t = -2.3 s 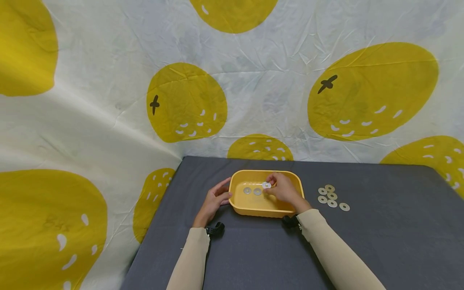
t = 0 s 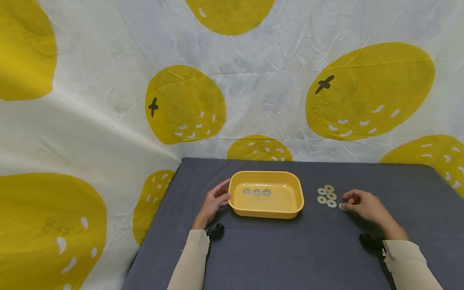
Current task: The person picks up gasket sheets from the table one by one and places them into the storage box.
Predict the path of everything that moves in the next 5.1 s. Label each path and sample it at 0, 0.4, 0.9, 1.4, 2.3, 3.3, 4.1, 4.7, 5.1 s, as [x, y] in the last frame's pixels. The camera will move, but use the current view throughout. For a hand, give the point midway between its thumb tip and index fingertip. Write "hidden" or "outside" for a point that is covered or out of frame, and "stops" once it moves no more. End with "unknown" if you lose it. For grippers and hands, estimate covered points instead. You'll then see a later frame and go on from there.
round metal gasket: [344, 206] [343, 206] [345, 207] [342, 197] [332, 190] [322, 186] [309, 180] [289, 181] [276, 183]
right hand: [347, 203] [348, 207] [347, 209] [344, 199] [336, 193] [327, 188] [313, 182] [293, 183] [280, 185]

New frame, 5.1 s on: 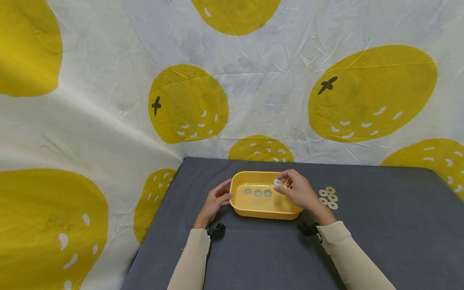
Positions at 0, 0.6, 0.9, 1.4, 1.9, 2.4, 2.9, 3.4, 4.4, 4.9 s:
round metal gasket: [278, 183] [262, 185] [257, 187] [248, 190] [244, 192] [242, 193] [242, 194] [242, 195] [243, 199] [243, 199]
right hand: [282, 185] [265, 188] [260, 189] [251, 192] [247, 194] [245, 194] [245, 196] [244, 197] [271, 182] [325, 186]

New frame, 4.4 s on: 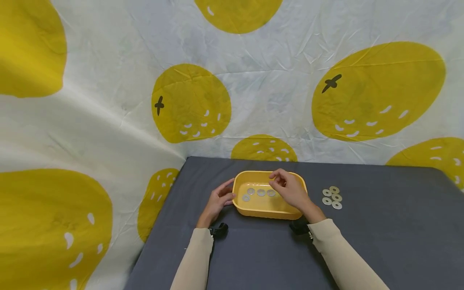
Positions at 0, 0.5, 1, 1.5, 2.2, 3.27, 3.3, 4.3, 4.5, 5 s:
round metal gasket: [334, 189] [334, 189] [334, 189] [335, 189] [338, 188] [338, 182] [338, 182] [323, 177] [319, 176] [307, 177]
right hand: [274, 181] [329, 185] [343, 189] [340, 189] [343, 190] [342, 184] [341, 184] [327, 180] [323, 179] [311, 179]

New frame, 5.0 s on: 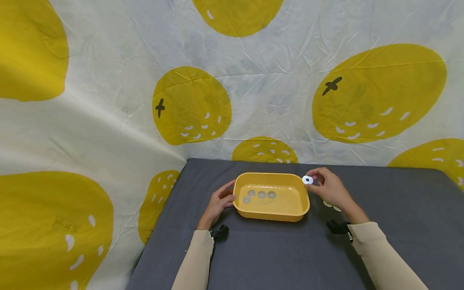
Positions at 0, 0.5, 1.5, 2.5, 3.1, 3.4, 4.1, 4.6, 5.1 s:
round metal gasket: [307, 180] [297, 183] [272, 187] [258, 191] [257, 197] [256, 199] stops
right hand: [312, 182] [300, 184] [276, 190] [263, 194] [260, 200] [260, 202] [264, 191] [300, 184] [343, 191]

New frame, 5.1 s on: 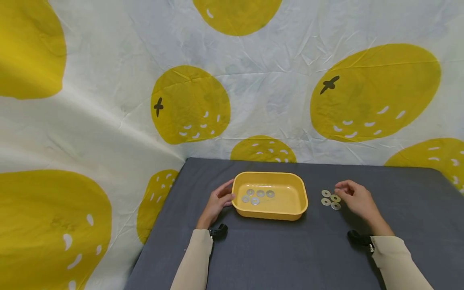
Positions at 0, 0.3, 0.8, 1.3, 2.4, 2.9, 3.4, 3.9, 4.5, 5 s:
round metal gasket: [335, 198] [335, 198] [335, 198] [336, 197] [335, 191] [327, 186] [320, 182] [310, 181] [295, 183] [285, 185]
right hand: [341, 189] [344, 195] [342, 199] [344, 198] [339, 191] [330, 188] [323, 185] [313, 183] [298, 184] [288, 186]

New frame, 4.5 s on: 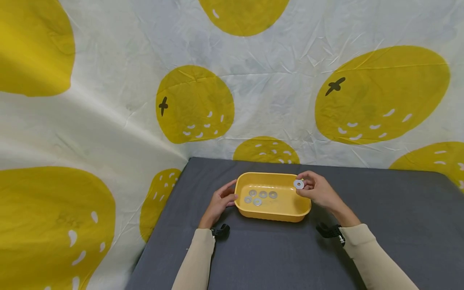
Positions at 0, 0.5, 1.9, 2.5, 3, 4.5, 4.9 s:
round metal gasket: [299, 184] [289, 187] [271, 191] [265, 196] [266, 199] stops
right hand: [302, 186] [291, 188] [274, 193] [269, 199] [269, 202] [320, 181] [333, 190]

